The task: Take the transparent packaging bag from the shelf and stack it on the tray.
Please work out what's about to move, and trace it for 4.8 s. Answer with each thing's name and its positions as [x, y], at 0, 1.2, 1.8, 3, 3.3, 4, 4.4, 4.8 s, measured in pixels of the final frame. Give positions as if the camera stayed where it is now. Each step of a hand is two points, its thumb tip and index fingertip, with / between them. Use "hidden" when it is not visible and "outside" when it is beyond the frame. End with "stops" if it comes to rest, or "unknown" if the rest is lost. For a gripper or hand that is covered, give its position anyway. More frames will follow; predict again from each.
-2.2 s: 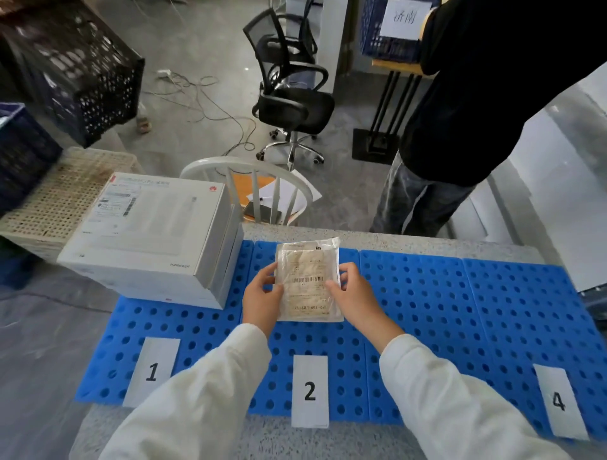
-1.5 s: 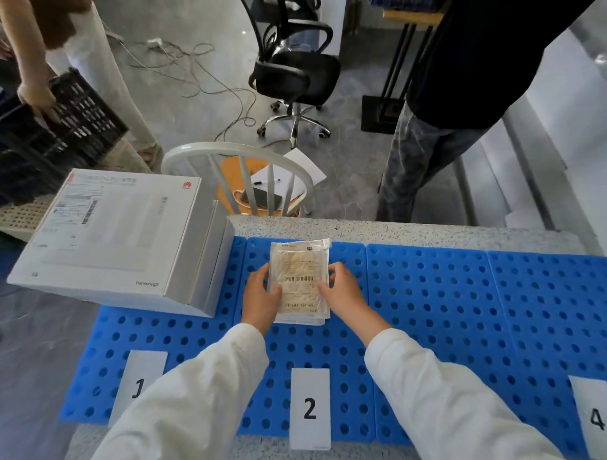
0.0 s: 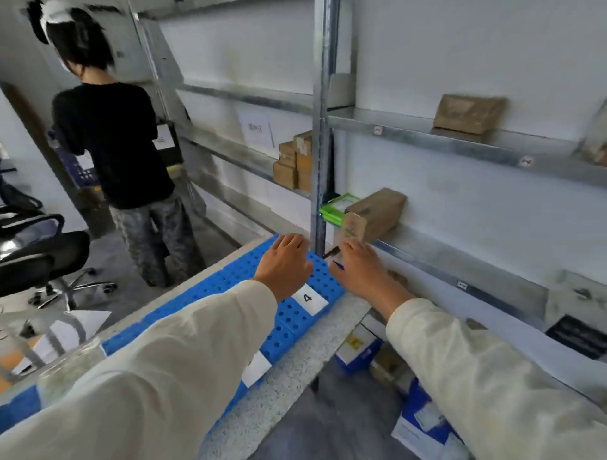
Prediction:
left hand: [311, 256]/[307, 240] outside outside outside outside outside outside outside
right hand: [330, 260]/[340, 246] outside outside outside outside outside outside outside

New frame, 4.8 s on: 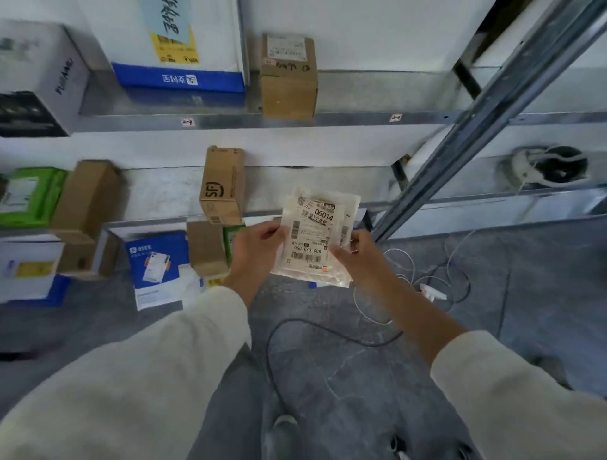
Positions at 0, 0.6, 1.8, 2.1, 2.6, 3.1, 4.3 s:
transparent bag with 06014 label: [316, 237] [171, 390] hidden hidden hidden hidden hidden
left hand: [287, 228]/[291, 226] [100, 425]/[112, 421] unknown
right hand: [330, 243]/[339, 238] [210, 382]/[228, 351] unknown

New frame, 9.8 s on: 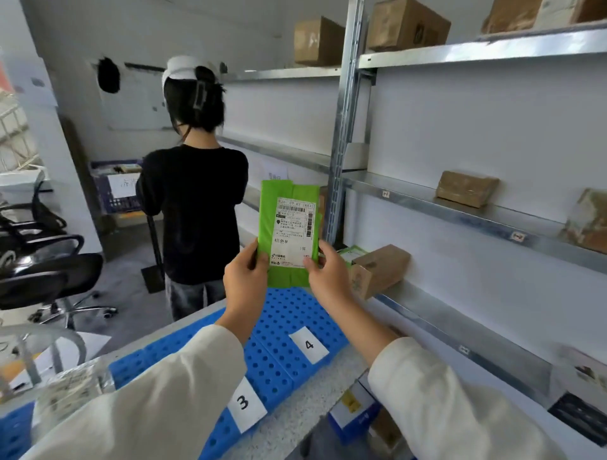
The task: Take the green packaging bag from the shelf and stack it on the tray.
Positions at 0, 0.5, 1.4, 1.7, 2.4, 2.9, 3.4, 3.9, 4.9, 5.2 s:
green packaging bag with white label: [289, 234] [245, 232] [190, 284] [183, 306] [180, 341] [185, 345] [192, 359] stops
left hand: [264, 252]/[274, 240] [227, 246]/[230, 235] [176, 301]/[184, 287] [171, 324]/[178, 309] [170, 358]/[175, 342] [178, 363]/[177, 354] [181, 316]/[179, 315] [243, 264]/[241, 261] outside unknown
right hand: [306, 255]/[311, 237] [259, 249]/[261, 237] [205, 298]/[205, 287] [198, 316]/[200, 304] [191, 350]/[194, 344] [195, 350]/[201, 339] [196, 312]/[201, 307] [262, 276]/[273, 269] outside unknown

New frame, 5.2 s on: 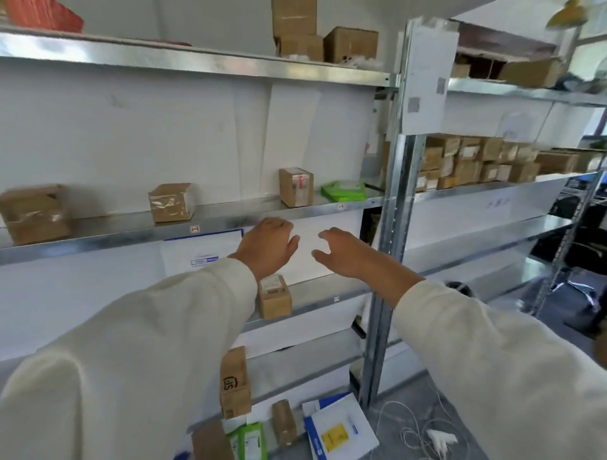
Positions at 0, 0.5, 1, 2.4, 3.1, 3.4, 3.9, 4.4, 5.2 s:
green packaging bag with white label: [343, 191] [343, 191] [343, 191] [348, 188] [344, 183] [302, 213] [178, 360] outside hidden
left hand: [297, 234]/[290, 225] [340, 199]/[335, 200] [346, 190]/[341, 190] [342, 190]/[346, 192] [331, 193]/[335, 184] [289, 227]/[285, 215] [154, 409]/[134, 396] outside unknown
right hand: [312, 250]/[320, 231] [358, 206]/[361, 204] [365, 195]/[366, 201] [351, 188]/[350, 187] [355, 192]/[352, 174] [317, 221]/[310, 205] [213, 345]/[190, 332] outside outside

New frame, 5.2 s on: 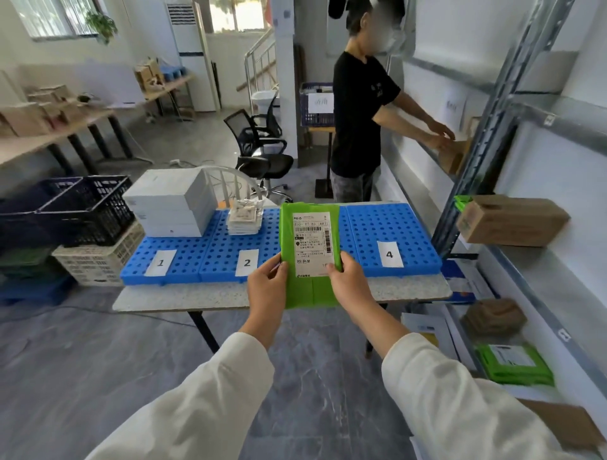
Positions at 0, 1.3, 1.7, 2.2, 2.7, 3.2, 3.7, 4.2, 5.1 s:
green packaging bag with white label: [310, 254] [317, 193] [339, 184] [341, 185] [333, 192] [328, 205] [326, 208] [333, 202] hidden
left hand: [285, 262]/[283, 252] [307, 205]/[303, 200] [328, 196]/[325, 192] [330, 196]/[324, 192] [325, 202]/[320, 199] [321, 211]/[315, 210] [322, 217]/[314, 209] [343, 184]/[345, 180] [463, 164]/[466, 163]
right hand: [329, 262]/[328, 252] [334, 203]/[336, 200] [350, 193]/[350, 191] [347, 196]/[347, 196] [340, 204]/[343, 202] [337, 215]/[339, 214] [330, 221]/[340, 215] [355, 186]/[362, 186] [473, 172]/[480, 172]

